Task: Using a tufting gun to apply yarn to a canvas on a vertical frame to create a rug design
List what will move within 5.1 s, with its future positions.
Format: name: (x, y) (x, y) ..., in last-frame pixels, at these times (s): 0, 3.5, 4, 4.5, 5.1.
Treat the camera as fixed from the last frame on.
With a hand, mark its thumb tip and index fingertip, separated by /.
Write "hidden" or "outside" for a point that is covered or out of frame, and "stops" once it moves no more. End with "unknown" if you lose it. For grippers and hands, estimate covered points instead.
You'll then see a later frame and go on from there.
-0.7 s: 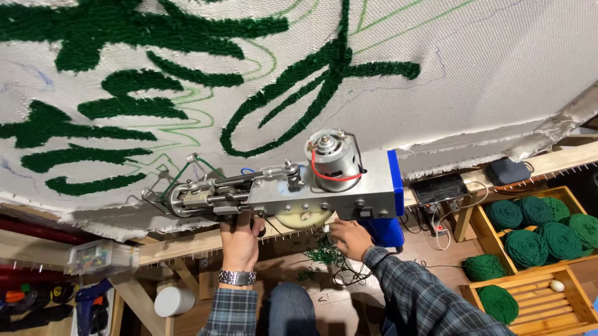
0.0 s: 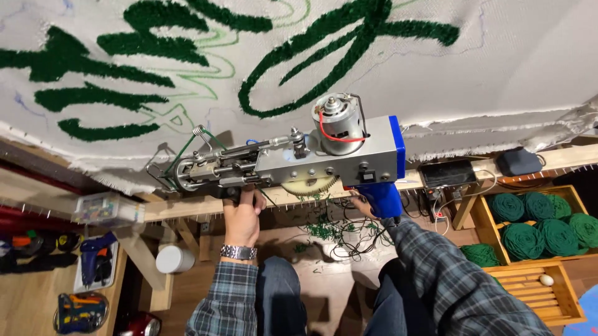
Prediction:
silver and blue tufting gun: (304, 165) hidden hidden (354, 226) (574, 141)
right hand: (355, 201)/(356, 184) (402, 182)/(399, 176) (397, 177)/(395, 170) (460, 293)/(424, 263) outside

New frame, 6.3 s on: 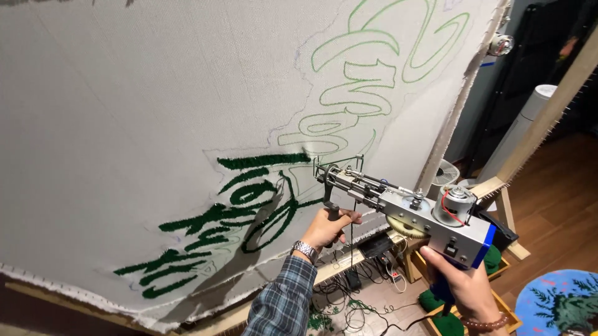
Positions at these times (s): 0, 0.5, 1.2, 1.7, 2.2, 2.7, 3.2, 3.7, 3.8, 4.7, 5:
silver and blue tufting gun: (416, 215) (387, 223) (358, 218) (360, 214) (353, 211) (328, 202) (329, 204) (350, 212) (355, 216) (352, 213) (340, 205)
left hand: (355, 213)/(360, 218) (327, 224)/(336, 218) (310, 218)/(315, 220) (309, 218)/(314, 221) (307, 217)/(311, 219) (297, 194)/(295, 194) (299, 194)/(295, 193) (315, 208)/(306, 208) (317, 211)/(312, 210) (316, 212)/(315, 208) (309, 203)/(305, 200)
right hand: (425, 251)/(431, 236) (394, 257)/(401, 240) (363, 254)/(372, 245) (365, 250)/(376, 241) (357, 245)/(366, 243) (320, 236)/(330, 233) (321, 238)/(334, 229) (358, 255)/(373, 240) (363, 258)/(371, 245) (361, 258)/(365, 246) (348, 248)/(359, 234)

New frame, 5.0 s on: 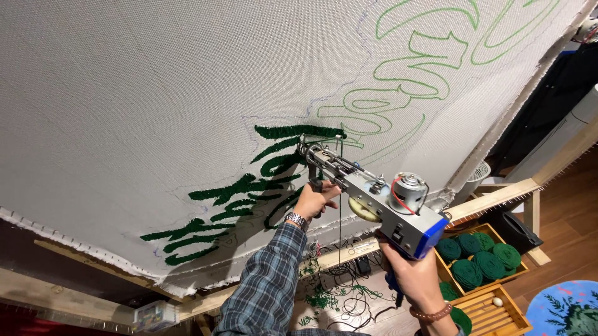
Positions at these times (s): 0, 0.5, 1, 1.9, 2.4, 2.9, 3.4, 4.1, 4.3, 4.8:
silver and blue tufting gun: (376, 196) (360, 184) (357, 180) (357, 182) (359, 177) (378, 188) (414, 198) (396, 203) (393, 201) (386, 195)
left hand: (341, 189)/(335, 185) (326, 174)/(321, 172) (326, 171)/(322, 176) (326, 170)/(320, 173) (327, 167)/(323, 162) (338, 179)/(329, 175) (364, 194)/(364, 194) (352, 200)/(351, 197) (349, 200)/(349, 196) (346, 193)/(346, 190)
right hand: (384, 244)/(395, 230) (361, 228)/(372, 215) (358, 221)/(370, 209) (367, 218)/(384, 202) (367, 217)/(372, 221) (395, 229)/(398, 217) (455, 248)/(433, 240) (428, 247)/(411, 240) (424, 244)/(410, 235) (414, 235)/(408, 232)

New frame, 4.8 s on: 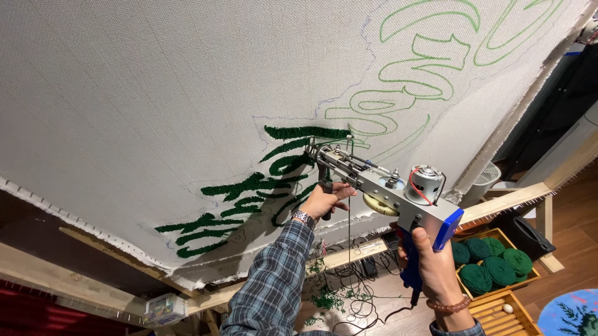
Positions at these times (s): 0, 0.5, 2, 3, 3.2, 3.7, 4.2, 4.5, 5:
silver and blue tufting gun: (391, 191) (368, 177) (398, 190) (424, 204) (430, 205) (431, 207) (426, 205) (421, 206) (408, 205)
left hand: (351, 189)/(352, 187) (338, 173)/(334, 170) (356, 184)/(359, 189) (346, 184)/(348, 188) (315, 156)/(307, 153) (298, 152)/(298, 153) (297, 147)/(297, 147) (335, 188)/(326, 180) (365, 201)/(355, 192)
right hand: (417, 228)/(411, 227) (378, 210)/(386, 225) (426, 231)/(416, 226) (464, 253)/(449, 238) (468, 251)/(455, 234) (470, 254)/(457, 237) (462, 253)/(456, 237) (458, 253)/(445, 237) (447, 250)/(431, 239)

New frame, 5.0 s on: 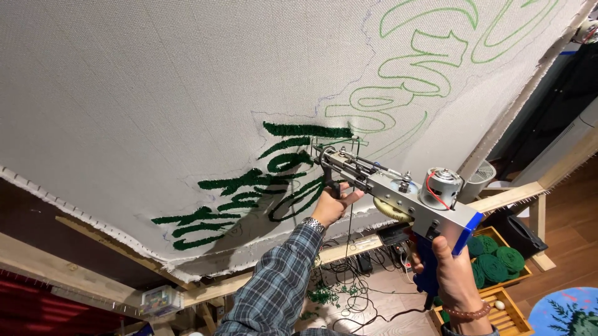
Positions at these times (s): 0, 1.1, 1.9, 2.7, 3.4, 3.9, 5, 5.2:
silver and blue tufting gun: (402, 196) (410, 207) (352, 193) (338, 202) (358, 199) (378, 190) (411, 205) (410, 204)
green yarn strand: (350, 226) (350, 226) (444, 311) (542, 228) (338, 233) stops
left hand: (360, 192)/(350, 184) (358, 190)/(358, 202) (305, 186)/(299, 192) (294, 198)/(295, 213) (310, 195)/(311, 207) (324, 189)/(322, 191) (355, 193)/(353, 187) (354, 193)/(352, 187)
right hand: (438, 238)/(424, 229) (527, 283)/(428, 229) (496, 316)/(504, 315) (536, 184)/(516, 188) (456, 232)/(458, 214) (398, 231)/(397, 217) (421, 250)/(430, 244) (420, 248)/(431, 235)

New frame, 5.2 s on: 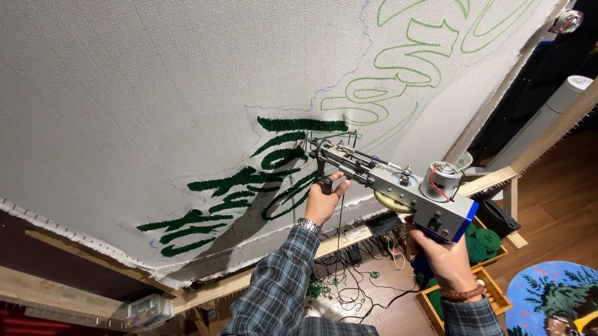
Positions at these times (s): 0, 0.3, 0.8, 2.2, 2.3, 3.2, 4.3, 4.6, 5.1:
silver and blue tufting gun: (402, 189) (398, 188) (393, 181) (359, 161) (361, 162) (401, 183) (398, 183) (397, 182) (392, 177)
left hand: (346, 182)/(343, 177) (344, 181)/(341, 175) (342, 177)/(339, 171) (324, 155)/(322, 155) (325, 156)/(322, 155) (356, 182)/(360, 181) (354, 192)/(355, 196) (355, 192)/(354, 194) (349, 190)/(352, 183)
right hand: (413, 232)/(423, 219) (410, 228)/(418, 214) (404, 223)/(412, 209) (357, 194)/(363, 180) (358, 196)/(365, 182) (409, 227)/(416, 219) (407, 228)/(414, 221) (404, 225)/(416, 231) (398, 220)/(407, 218)

